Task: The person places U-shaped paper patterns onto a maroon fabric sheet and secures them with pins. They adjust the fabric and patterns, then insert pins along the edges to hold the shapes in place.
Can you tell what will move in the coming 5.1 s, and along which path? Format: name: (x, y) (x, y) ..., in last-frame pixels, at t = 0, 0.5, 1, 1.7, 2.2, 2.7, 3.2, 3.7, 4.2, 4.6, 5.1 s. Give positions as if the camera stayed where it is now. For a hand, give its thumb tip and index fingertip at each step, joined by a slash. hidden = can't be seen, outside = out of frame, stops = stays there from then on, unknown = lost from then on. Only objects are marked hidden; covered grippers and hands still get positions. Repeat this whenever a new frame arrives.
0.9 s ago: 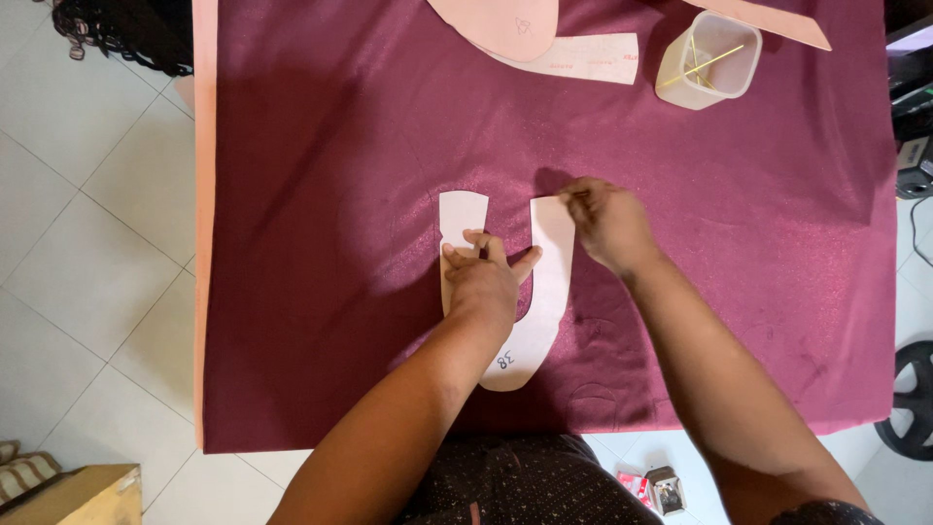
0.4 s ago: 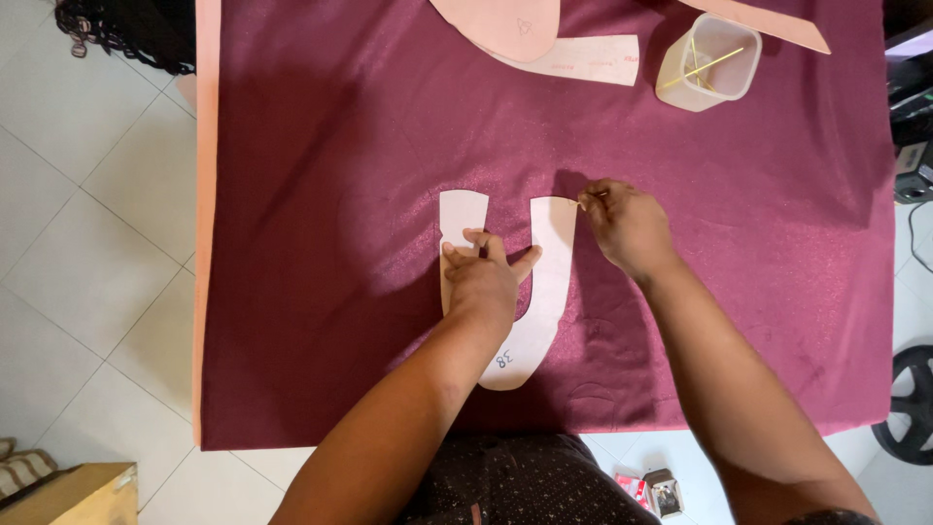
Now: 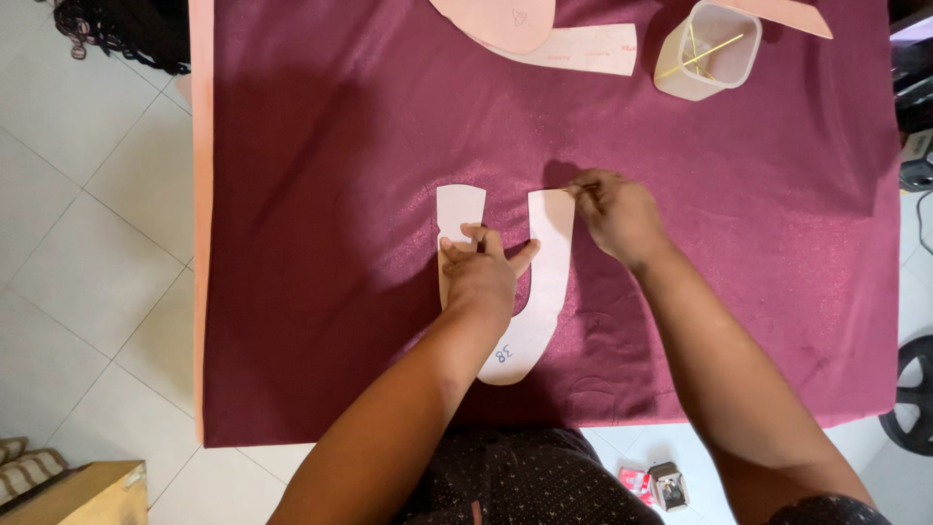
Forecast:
thin pen refill: (577, 187) (585, 206) (585, 194) (569, 314) (585, 212) (575, 313) (568, 330) (552, 356) (530, 380) (527, 379) (496, 361)
left hand: (467, 313)/(534, 237) (465, 319)/(532, 240) (472, 306)/(531, 239) (466, 307)/(530, 238) (470, 307)/(536, 238) (479, 313)/(527, 235) (495, 322)/(508, 238) (493, 319)/(501, 238) (496, 322)/(496, 244) (497, 326)/(484, 248) (473, 298)/(479, 260)
right hand: (572, 190)/(573, 183) (588, 219)/(594, 225) (592, 194)/(589, 196) (584, 326)/(572, 328) (579, 209)/(584, 205) (572, 324)/(576, 316) (563, 338)/(571, 328) (549, 369)/(551, 354) (530, 390)/(529, 379) (531, 388)/(532, 377) (499, 369)/(498, 357)

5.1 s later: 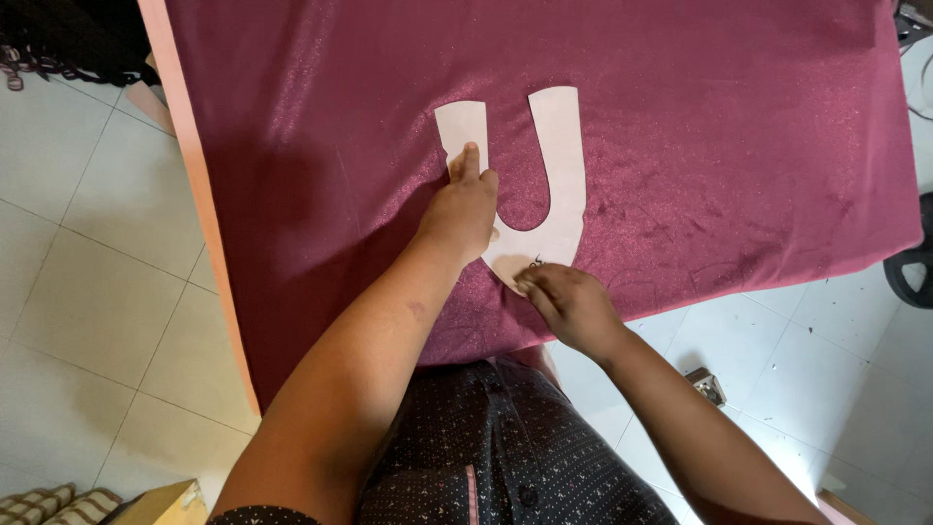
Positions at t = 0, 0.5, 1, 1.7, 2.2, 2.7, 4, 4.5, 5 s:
pale U-shaped paper pattern marked 38: (529, 245) (529, 245) (529, 245) (529, 245) (529, 245) (529, 245) (529, 245) (524, 247) (561, 258)
thin pen refill: (522, 281) (524, 282) (530, 286) (585, 258) (561, 186) (545, 127) (582, 122) (609, 213) (677, 244)
left hand: (486, 227)/(484, 188) (487, 234)/(481, 191) (479, 226)/(476, 202) (474, 211)/(480, 187) (496, 237)/(484, 189) (491, 227)/(525, 156) (477, 215)/(521, 183) (481, 221)/(426, 202) (473, 258)/(478, 252)
right hand: (527, 288)/(523, 277) (527, 286)/(524, 277) (534, 293)/(532, 281) (602, 266)/(596, 259) (561, 190)/(557, 182) (547, 123)/(548, 122) (589, 128)/(582, 137) (604, 194)/(582, 194) (672, 198)/(631, 231)

